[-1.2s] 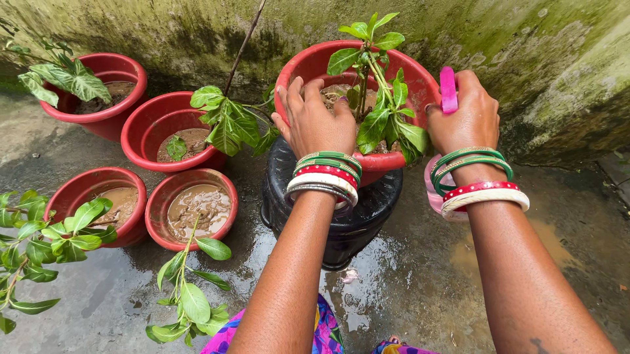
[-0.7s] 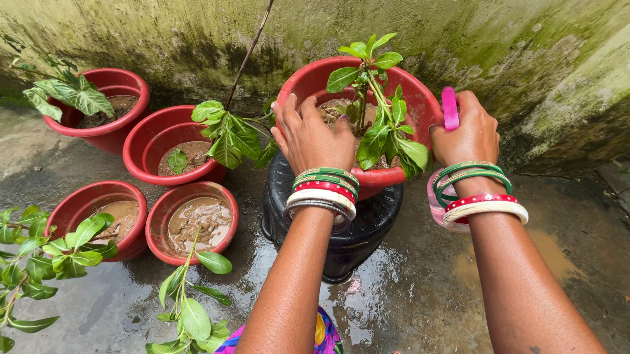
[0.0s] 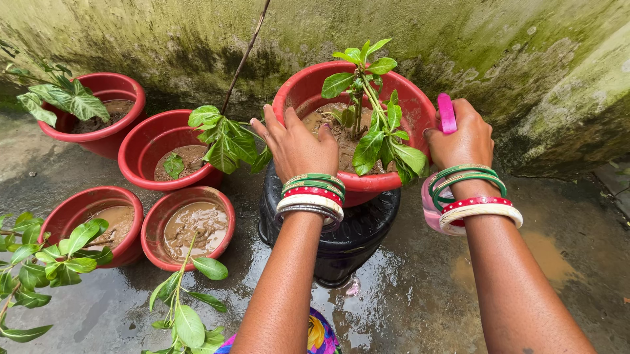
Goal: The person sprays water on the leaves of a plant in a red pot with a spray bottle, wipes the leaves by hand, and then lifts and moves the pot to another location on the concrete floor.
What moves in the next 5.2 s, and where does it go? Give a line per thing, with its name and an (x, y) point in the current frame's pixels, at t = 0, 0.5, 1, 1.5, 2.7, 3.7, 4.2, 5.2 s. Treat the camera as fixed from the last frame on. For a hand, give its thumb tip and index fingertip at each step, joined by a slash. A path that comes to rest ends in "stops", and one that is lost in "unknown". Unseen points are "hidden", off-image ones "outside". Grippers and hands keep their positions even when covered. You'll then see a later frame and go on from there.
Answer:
red pot with leafy green plant: (353, 134) (353, 134) (353, 134) (355, 134) (363, 140) (581, 202) (612, 229) outside
pink spray bottle: (441, 171) (441, 171) (441, 173) (444, 174) (457, 187) outside outside outside
left hand: (324, 130)/(284, 109) (292, 130)/(259, 103) (301, 132)/(276, 110) (305, 145)/(264, 122) (306, 144)/(286, 113) (480, 188)/(473, 152) (510, 206)/(506, 170) (549, 225)/(553, 193)
right hand: (427, 132)/(443, 117) (428, 134)/(442, 118) (421, 136)/(440, 121) (420, 135)/(441, 120) (433, 148)/(449, 129) outside outside outside

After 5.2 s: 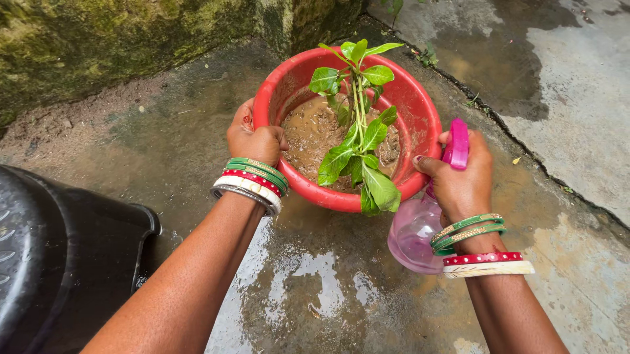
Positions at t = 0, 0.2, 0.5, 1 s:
red pot with leafy green plant: (346, 131) (358, 134) (374, 143) (393, 155)
pink spray bottle: (433, 205) (438, 206) (448, 209) (459, 219)
left hand: (281, 133)/(270, 97) (294, 135)/(285, 101) (314, 139)/(308, 112) (338, 146)/(334, 121)
right hand: (416, 162)/(443, 141) (424, 165)/(450, 146) (437, 172)/(462, 155) (451, 183)/(478, 170)

